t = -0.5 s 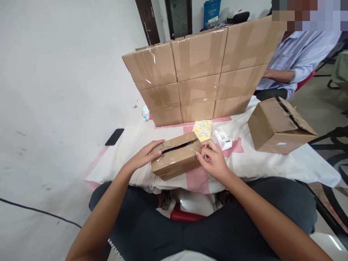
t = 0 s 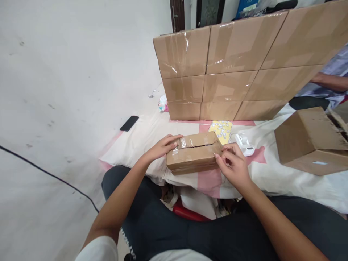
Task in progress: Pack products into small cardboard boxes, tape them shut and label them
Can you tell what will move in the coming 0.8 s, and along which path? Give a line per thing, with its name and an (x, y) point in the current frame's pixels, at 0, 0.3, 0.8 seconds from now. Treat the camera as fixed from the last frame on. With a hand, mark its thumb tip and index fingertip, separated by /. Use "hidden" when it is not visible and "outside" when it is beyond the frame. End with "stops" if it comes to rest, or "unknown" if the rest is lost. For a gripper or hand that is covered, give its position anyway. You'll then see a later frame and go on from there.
small cardboard box: (194, 153) (193, 152) (186, 151)
left hand: (178, 142)/(183, 137) (179, 146)/(183, 137) (172, 140)/(176, 131)

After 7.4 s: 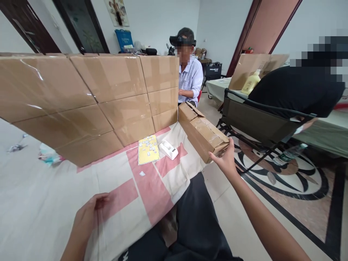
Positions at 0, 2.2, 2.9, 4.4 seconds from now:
small cardboard box: (207, 138) (194, 119) stops
small cardboard box: hidden (8, 128) (51, 225) (114, 186)
pink and teal wet wipes pack: (48, 154) (13, 160) hidden (100, 172)
left hand: (94, 195)/(107, 196) (24, 150)/(21, 155) unknown
right hand: (208, 153)/(230, 137) (23, 139)/(18, 133) (86, 187)/(67, 199) (141, 160)/(148, 164)

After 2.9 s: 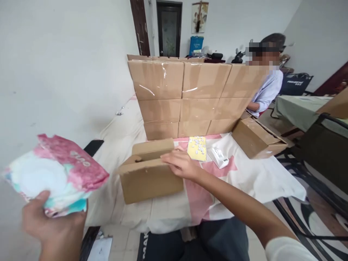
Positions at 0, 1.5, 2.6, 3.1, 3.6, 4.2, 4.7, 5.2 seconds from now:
small cardboard box: (151, 173) (186, 168) (184, 163) (187, 160) (191, 175) (179, 177) (176, 180) (176, 177)
pink and teal wet wipes pack: (57, 174) (184, 157) (185, 153) (174, 142) (196, 133) (174, 169) (168, 180) (165, 179)
left hand: (52, 182)/(54, 162) (177, 162)/(185, 145) (175, 153)/(168, 137) (154, 140)/(163, 138) (201, 162)/(172, 126) (164, 197)/(165, 192) (150, 207)/(151, 187) (145, 197)/(142, 176)
right hand: (168, 159)/(158, 161) (209, 158)/(209, 163) (203, 159)/(207, 163) (205, 160)/(203, 160) (187, 147)/(199, 118) (186, 175)/(162, 158) (179, 183)/(159, 167) (176, 183)/(164, 171)

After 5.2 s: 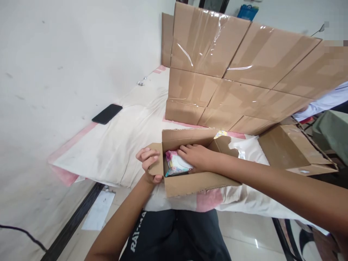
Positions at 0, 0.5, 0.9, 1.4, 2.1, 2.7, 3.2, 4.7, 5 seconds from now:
small cardboard box: (193, 165) (194, 159) (188, 160) (188, 165) (194, 161) (194, 161) (196, 162) (193, 162) (193, 163)
pink and teal wet wipes pack: (177, 163) (192, 164) hidden hidden hidden hidden hidden hidden hidden
right hand: (189, 171)/(178, 154) (287, 176)/(267, 152) (223, 161)/(223, 146) (217, 161)/(217, 145) (255, 159)/(248, 161) (242, 156)/(243, 162) (240, 156)/(241, 160) (238, 156)/(244, 162) (239, 155)/(243, 162)

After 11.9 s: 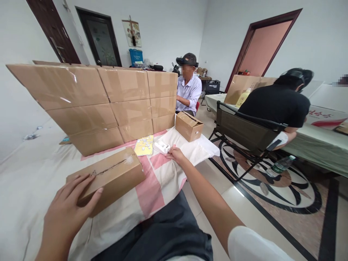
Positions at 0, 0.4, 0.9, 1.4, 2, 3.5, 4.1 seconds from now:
small cardboard box: hidden (109, 176) (109, 176) (104, 174) (102, 175) (95, 162) (95, 162)
strip of clear tape: hidden (161, 154) (117, 193) (44, 196) (75, 182) (80, 186) (94, 163)
right hand: (167, 151)/(170, 151) (164, 148)/(163, 157) (116, 194)/(118, 200) (126, 161)/(129, 164) (111, 166)/(111, 159) (86, 190)/(97, 197) (116, 154)/(122, 160)

